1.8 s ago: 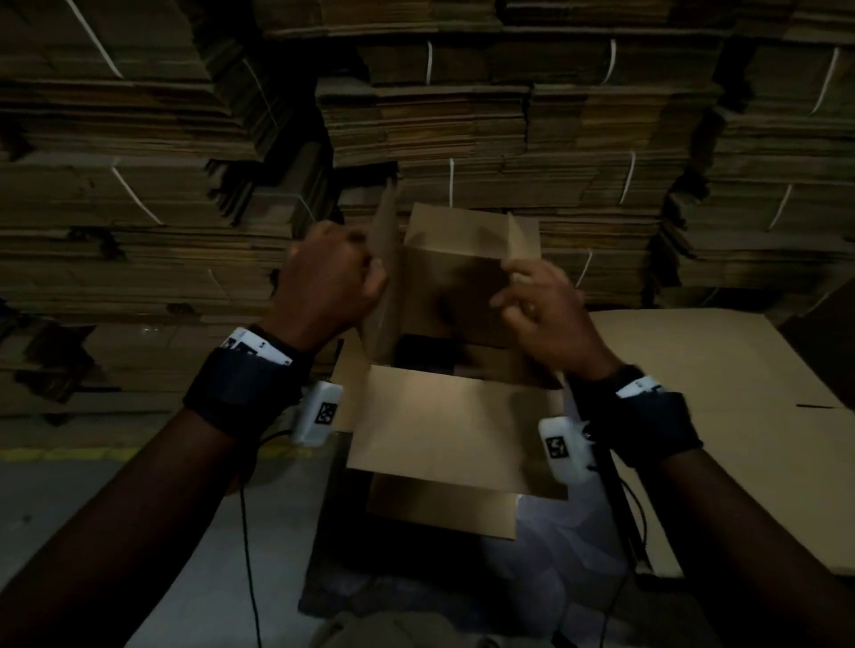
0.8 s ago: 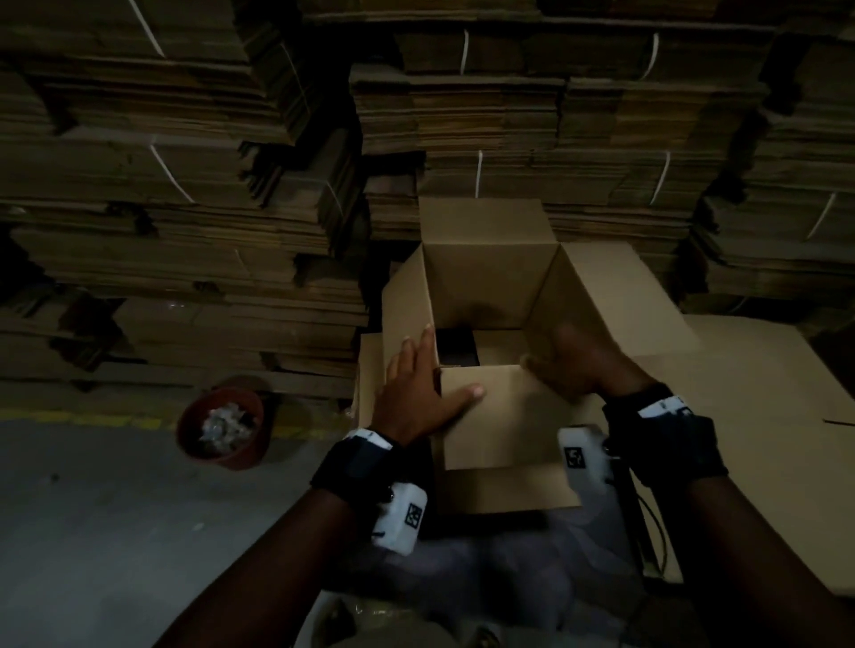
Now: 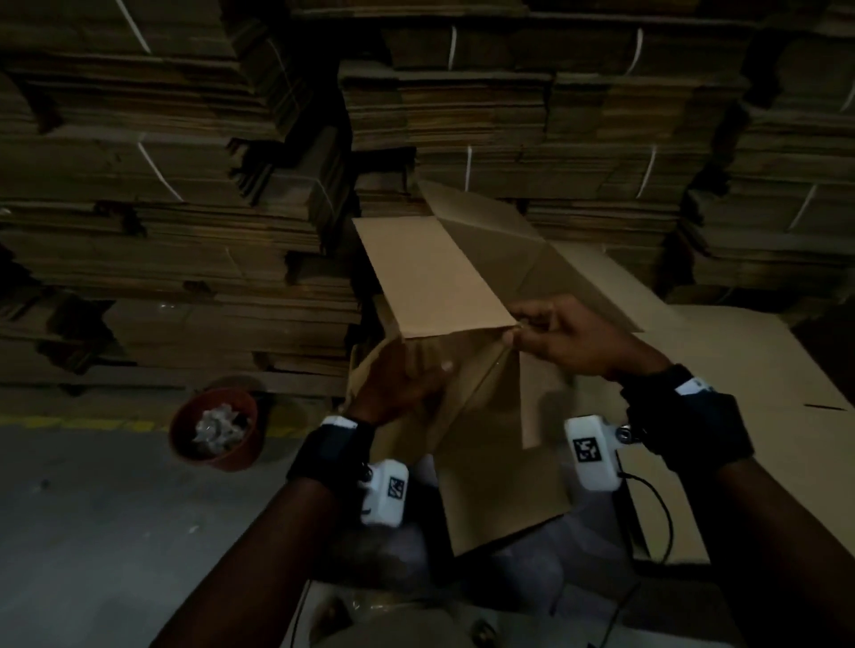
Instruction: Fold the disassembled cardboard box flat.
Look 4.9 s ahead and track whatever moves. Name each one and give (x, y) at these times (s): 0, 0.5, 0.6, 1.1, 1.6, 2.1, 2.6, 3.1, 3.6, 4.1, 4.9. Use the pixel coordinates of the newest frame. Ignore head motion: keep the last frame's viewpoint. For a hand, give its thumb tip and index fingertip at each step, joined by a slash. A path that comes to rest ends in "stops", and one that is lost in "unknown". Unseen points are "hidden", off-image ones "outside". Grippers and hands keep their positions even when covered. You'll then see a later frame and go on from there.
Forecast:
brown cardboard box: (481, 361) (473, 375) (467, 376) (456, 379) (428, 384) (401, 437) (411, 451) (620, 426) (691, 451) (673, 446) (682, 411)
left hand: (452, 363)/(431, 334) (406, 328)/(381, 289) (397, 319)/(369, 282) (357, 333)/(342, 297) (326, 334)/(327, 314) (284, 403)/(280, 385) (321, 391)/(305, 368) (580, 341)/(579, 301) (692, 327)/(676, 313) (673, 338)/(654, 310) (741, 424)/(723, 398)
right hand: (510, 337)/(487, 317) (565, 313)/(551, 291) (568, 319)/(579, 283) (546, 306)/(570, 303) (433, 408)/(447, 379) (486, 441)/(540, 446) (545, 452)/(551, 440) (843, 536)/(847, 525) outside (762, 532)/(795, 597) (846, 588)/outside

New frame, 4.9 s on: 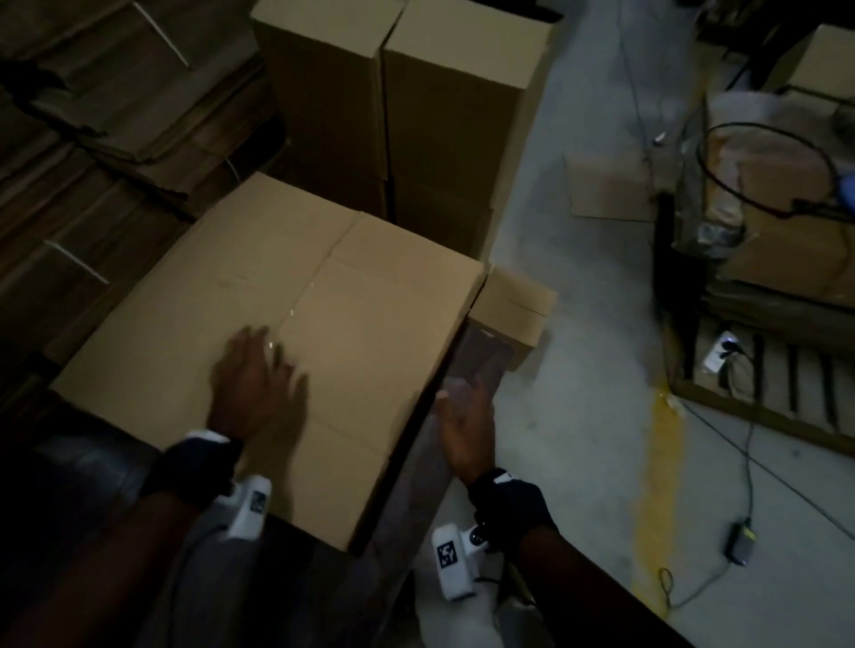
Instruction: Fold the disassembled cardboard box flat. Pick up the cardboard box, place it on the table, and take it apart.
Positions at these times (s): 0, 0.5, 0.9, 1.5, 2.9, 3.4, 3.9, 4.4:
brown cardboard box: (513, 314) (513, 314) (513, 314) (513, 314) (566, 280) (680, 326) (763, 524) outside
left hand: (290, 359)/(267, 337) (627, 411)/(600, 397) (643, 337)/(625, 329) (631, 277)/(603, 280) (585, 297)/(553, 317) (749, 333)/(716, 392) outside outside
right hand: (442, 392)/(475, 377) (693, 409)/(707, 396) (728, 319)/(735, 308) (656, 244)/(647, 234) (589, 258)/(576, 248) (698, 282)/(643, 268) (785, 454)/(692, 443) outside

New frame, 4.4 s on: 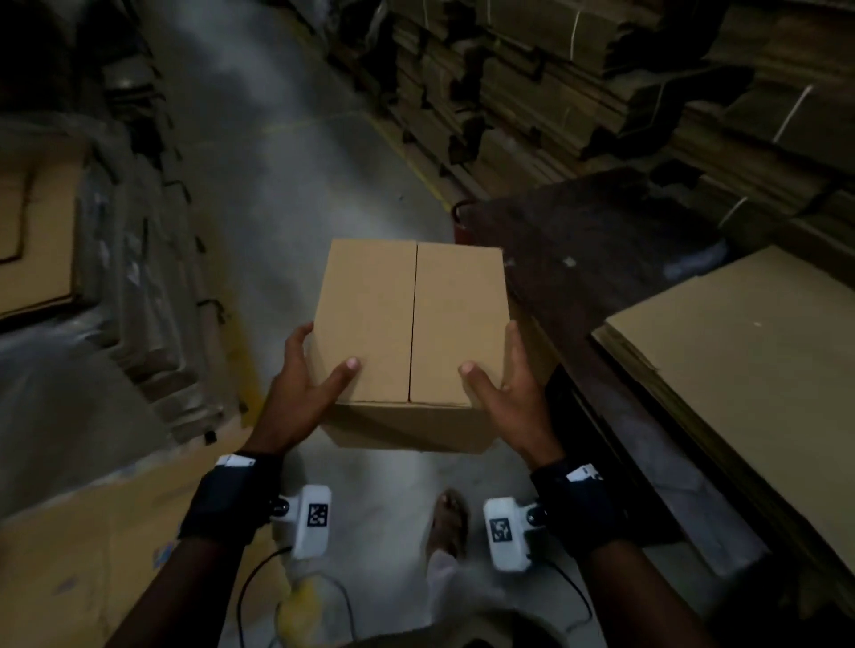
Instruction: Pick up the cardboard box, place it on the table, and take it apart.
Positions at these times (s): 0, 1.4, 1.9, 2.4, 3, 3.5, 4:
brown cardboard box: (413, 341) (590, 152) (599, 142) (599, 139) (598, 156) (598, 159) (602, 150)
left hand: (353, 358)/(319, 323) (550, 119)/(553, 97) (558, 85)/(565, 91) (527, 78)/(519, 79) (559, 112)/(555, 100) (572, 97)/(573, 96) (596, 116)/(605, 135)
right hand: (469, 365)/(512, 325) (576, 140)/(649, 144) (605, 128)/(647, 135) (655, 172)/(688, 191) (654, 139)/(679, 131) (617, 161)/(657, 147) (589, 144)/(601, 149)

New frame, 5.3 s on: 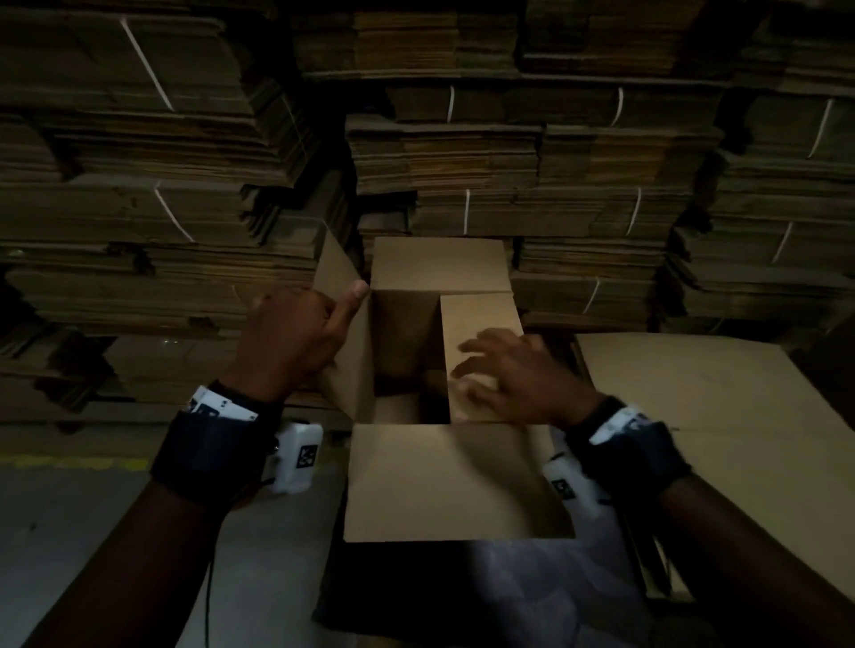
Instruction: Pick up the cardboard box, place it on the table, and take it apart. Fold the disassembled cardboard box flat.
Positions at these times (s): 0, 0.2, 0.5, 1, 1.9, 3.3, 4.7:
brown cardboard box: (438, 387) (437, 384) (442, 384) (442, 379) (456, 365) (480, 405) (478, 393)
left hand: (361, 289)/(328, 343) (353, 313)/(324, 359) (367, 384)/(338, 362) (389, 439)/(345, 368) (366, 440)/(312, 424) (412, 398)/(371, 377) (401, 349)/(382, 312)
right hand: (462, 386)/(453, 373) (436, 403)/(445, 391) (510, 347)/(496, 344) (514, 457)/(523, 373) (379, 415)/(394, 420) (533, 422)/(559, 393) (568, 341)/(559, 308)

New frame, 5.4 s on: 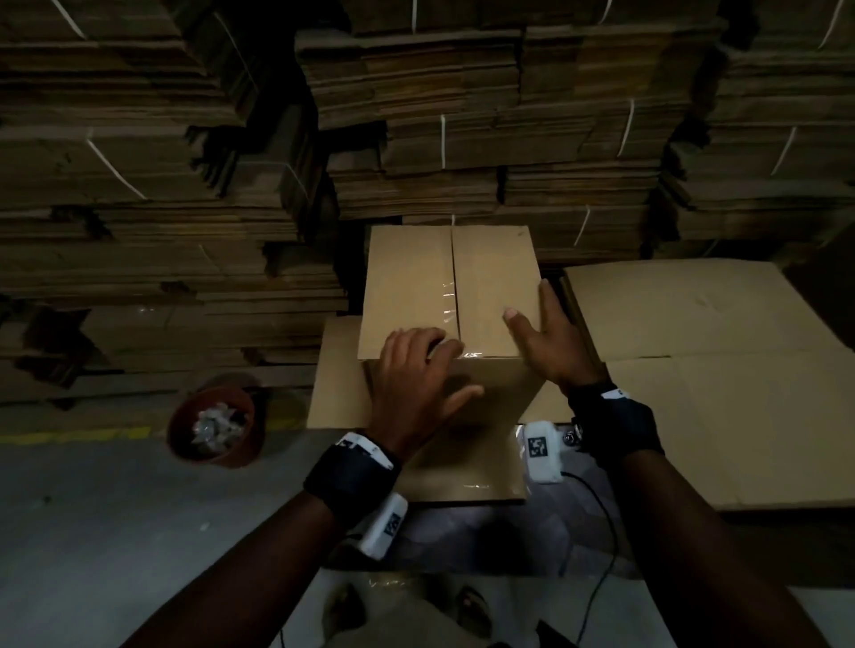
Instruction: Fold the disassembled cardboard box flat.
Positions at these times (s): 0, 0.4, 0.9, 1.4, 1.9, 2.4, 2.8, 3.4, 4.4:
strip of clear packing tape: (453, 301) (456, 303) (462, 301) (485, 286) (463, 229) (466, 217) (473, 205) (468, 215) (416, 242)
left hand: (480, 385)/(455, 351) (468, 370)/(452, 343) (429, 293)/(432, 294) (479, 300)/(471, 264) (442, 233)/(441, 236) (450, 246)/(447, 238) (454, 219)/(453, 230) (461, 245)/(441, 238) (405, 253)/(414, 227)

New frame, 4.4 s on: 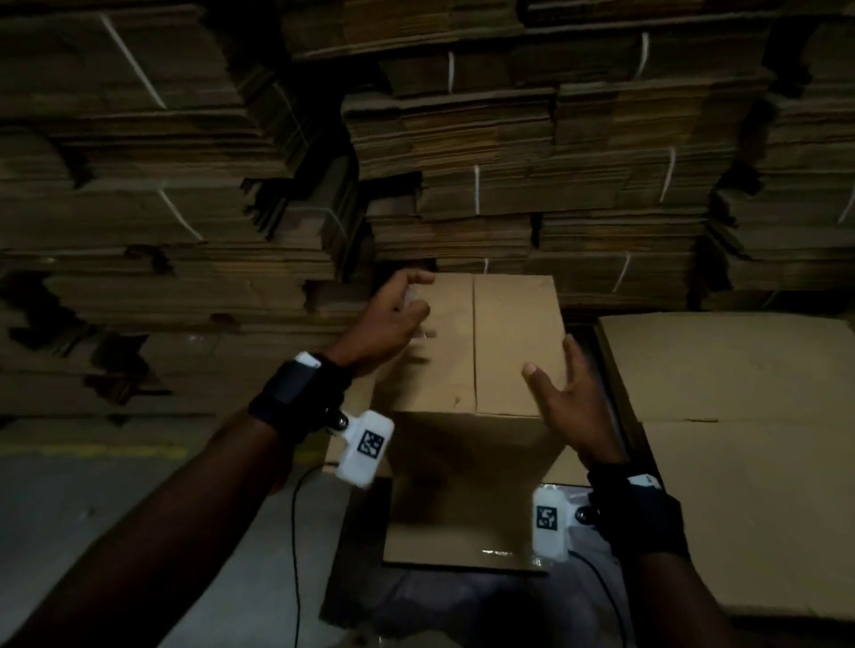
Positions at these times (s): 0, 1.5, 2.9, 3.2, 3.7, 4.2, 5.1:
brown cardboard box: (470, 408) (485, 392) (485, 392) (485, 392) (466, 401) (471, 401) (462, 395)
left hand: (425, 303)/(434, 278) (109, 465)/(123, 457) (123, 470)/(138, 456) (222, 503)/(243, 484) (444, 430)/(429, 397) (437, 405)/(422, 372) (401, 385)/(358, 376)
right hand: (528, 363)/(567, 331) (159, 436)/(167, 419) (200, 449)/(215, 427) (321, 476)/(343, 446) (504, 417)/(535, 376) (501, 401)/(527, 359) (555, 342)/(557, 306)

